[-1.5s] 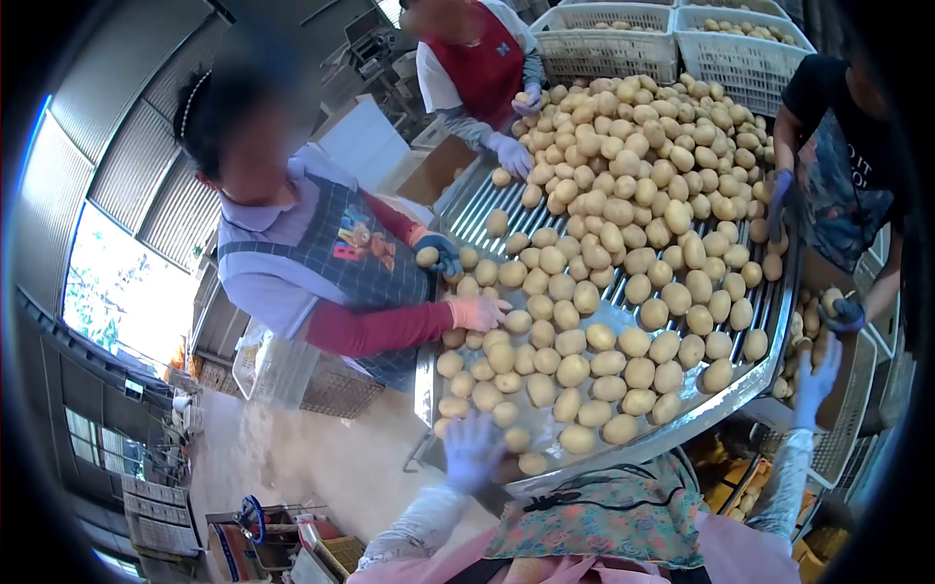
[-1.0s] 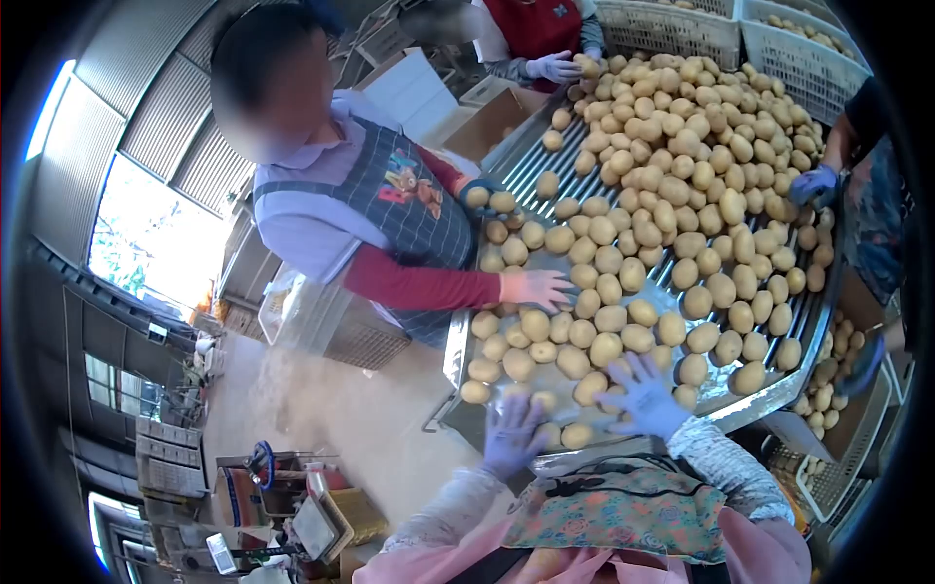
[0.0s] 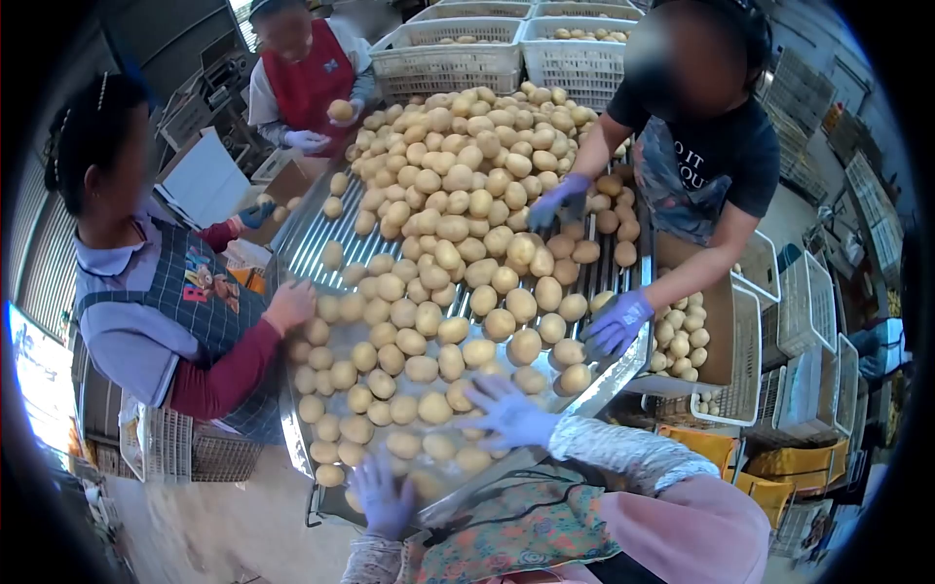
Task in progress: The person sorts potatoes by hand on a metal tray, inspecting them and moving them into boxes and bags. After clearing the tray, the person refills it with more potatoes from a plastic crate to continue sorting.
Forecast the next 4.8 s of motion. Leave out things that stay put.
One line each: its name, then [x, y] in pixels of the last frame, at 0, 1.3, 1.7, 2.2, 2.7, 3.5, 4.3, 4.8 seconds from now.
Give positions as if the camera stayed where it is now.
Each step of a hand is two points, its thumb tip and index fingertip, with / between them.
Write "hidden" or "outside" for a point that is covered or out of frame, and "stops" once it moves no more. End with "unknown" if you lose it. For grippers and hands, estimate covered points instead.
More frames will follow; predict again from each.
left hand: [420, 487]/[391, 455] [377, 446]/[348, 433] [425, 392]/[396, 371] [398, 469]/[377, 443] [397, 501]/[374, 474] [366, 483]/[350, 464] [418, 404]/[393, 384] [477, 462]/[473, 427]
right hand: [480, 447]/[457, 422] [432, 490]/[405, 474] [505, 350]/[501, 319] [467, 451]/[443, 427] [514, 427]/[497, 398] [458, 471]/[425, 456] [464, 429]/[447, 400] [574, 383]/[569, 362]

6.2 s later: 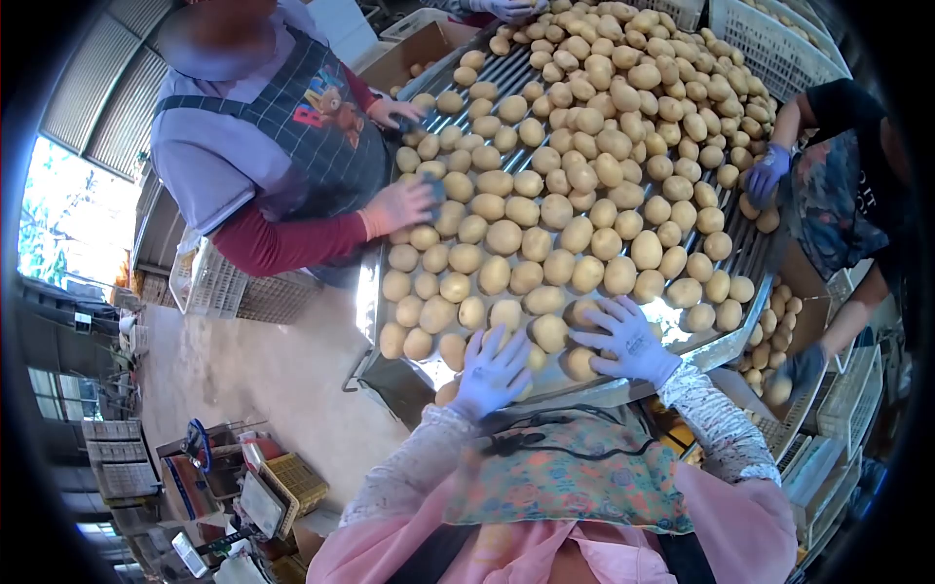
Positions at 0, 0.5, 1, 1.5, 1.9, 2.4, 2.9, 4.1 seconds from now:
yellow potato: hidden [575, 350] [586, 353] [570, 369] [573, 365] hidden hidden hidden
left hand: [526, 372]/[529, 343] [470, 331]/[468, 307] [469, 323]/[465, 303] [492, 342]/[486, 314] [484, 308]/[458, 281] [458, 386]/[446, 353] [508, 380]/[503, 345] [548, 306]/[529, 269]
right hand: [591, 369]/[575, 342] [514, 381]/[488, 368] [591, 371]/[585, 349] [573, 376]/[566, 358] [578, 375]/[571, 361] [564, 384]/[542, 356] [573, 392]/[553, 381] [771, 332]/[793, 315]

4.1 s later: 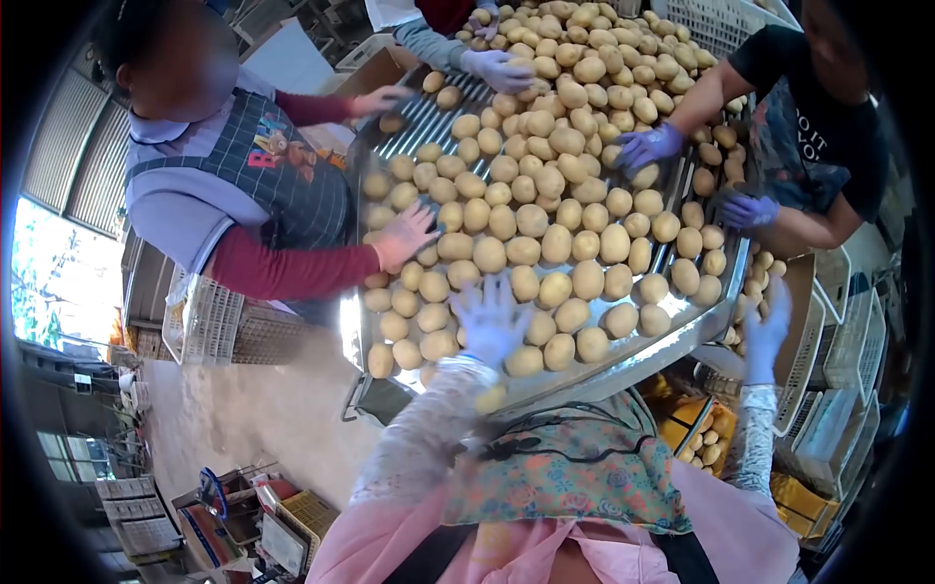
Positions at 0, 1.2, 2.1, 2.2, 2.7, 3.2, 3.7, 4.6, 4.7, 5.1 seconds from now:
yellow potato: hidden hidden hidden hidden hidden hidden hidden [629, 279] [737, 170] hidden
left hand: [524, 311]/[499, 278] [523, 351]/[498, 315] [474, 393]/[454, 360] [474, 393]/[455, 359] [474, 391]/[454, 359] [478, 365]/[477, 345] [716, 188]/[752, 190] [631, 323]/[651, 297] [544, 330]/[546, 305] [496, 350]/[475, 320]
right hand: [754, 297]/[774, 277] [678, 316]/[693, 272] [573, 367]/[568, 347] [573, 366]/[568, 347] [573, 359]/[568, 346] [578, 351]/[571, 341] [583, 347]/[578, 330] [638, 289]/[636, 260] [730, 178]/[737, 156] [727, 160]/[734, 159]

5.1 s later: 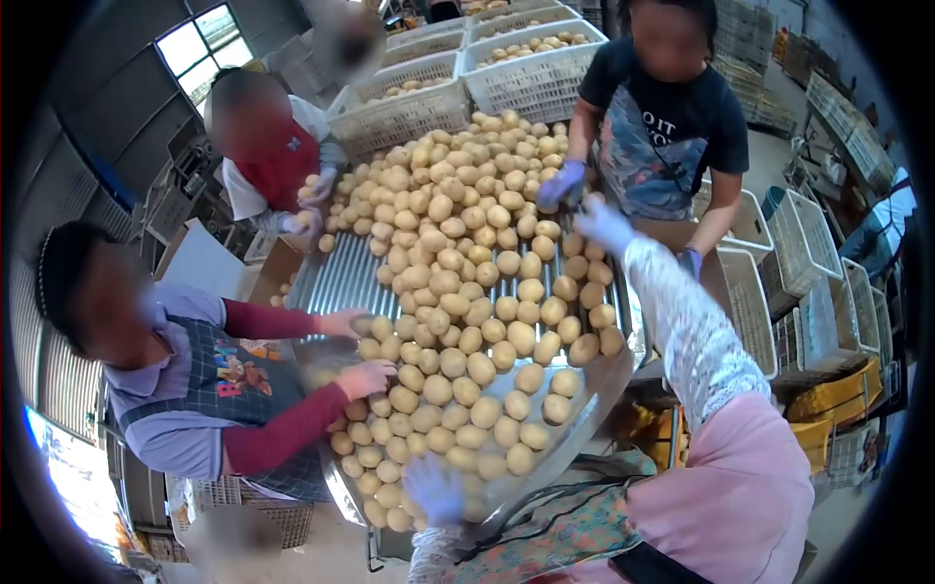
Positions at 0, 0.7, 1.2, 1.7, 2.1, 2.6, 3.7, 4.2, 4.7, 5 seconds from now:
left hand: [461, 471]/[433, 456] [477, 505]/[450, 482] [467, 472]/[434, 458] [436, 522]/[417, 507] [492, 510]/[469, 487] [470, 472]/[435, 463] [460, 459]/[422, 443] [417, 522]/[384, 509] [441, 510]/[411, 493] [470, 456]/[433, 444]
right hand: [577, 222]/[584, 215] [541, 450]/[518, 436] [525, 468]/[500, 460] [480, 500]/[450, 490] [543, 444]/[527, 432] [517, 480]/[501, 472] [656, 418]/[648, 397] [487, 505]/[460, 499] [494, 410]/[478, 384] [501, 445]/[478, 423]

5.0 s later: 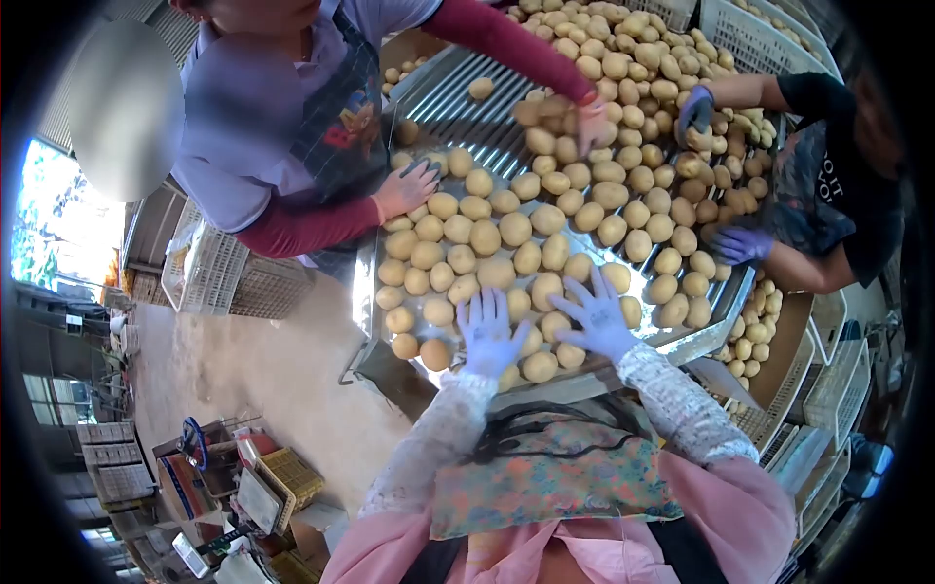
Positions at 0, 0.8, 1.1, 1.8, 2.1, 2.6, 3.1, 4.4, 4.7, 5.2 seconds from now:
yellow potato: hidden [674, 258] [685, 241] [709, 382] hidden hidden hidden hidden hidden hidden
yellow potato: hidden hidden hidden hidden hidden hidden hidden [617, 221] [643, 255] hidden
left hand: [526, 323]/[499, 290] [496, 353]/[485, 312] [522, 303]/[485, 277] [523, 318]/[498, 283] [575, 334]/[564, 293] [464, 371]/[440, 335] [489, 322]/[458, 293] [470, 375]/[460, 345] [525, 368]/[510, 329] [543, 346]/[530, 301]
right hand: [562, 331]/[558, 297] [613, 330]/[608, 318] [668, 251]/[685, 230] [710, 376]/[709, 365] [707, 417]/[713, 404] [582, 361]/[574, 320] [648, 283]/[649, 258] [614, 238]/[610, 218] [629, 271]/[638, 244] [679, 335]/[684, 304]

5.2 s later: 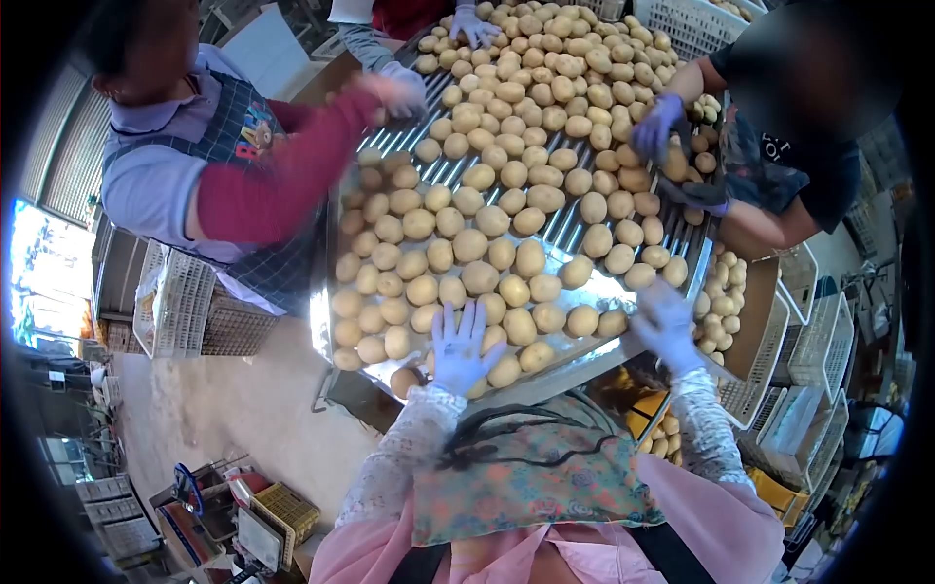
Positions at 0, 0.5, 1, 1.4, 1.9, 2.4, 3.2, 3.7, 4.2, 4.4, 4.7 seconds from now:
yellow potato: hidden [493, 288] [685, 304] hidden hidden hidden hidden hidden hidden hidden hidden
left hand: [500, 349]/[479, 307] [479, 369]/[461, 337] [479, 333]/[466, 300] [466, 368]/[457, 330] [499, 366]/[493, 329] [461, 322]/[422, 301] [462, 320]/[432, 297] [402, 390]/[381, 363] [441, 389]/[429, 358] [419, 350]/[401, 332] [488, 344]/[470, 314]
right hand: [637, 319]/[637, 288] [492, 313]/[491, 285] [676, 302]/[686, 286] [603, 336]/[609, 303] [531, 304]/[529, 276] [647, 323]/[653, 292] [714, 290]/[738, 267] [483, 374]/[463, 348] [558, 309]/[555, 305] [520, 237]/[522, 215] [513, 296]/[508, 267]

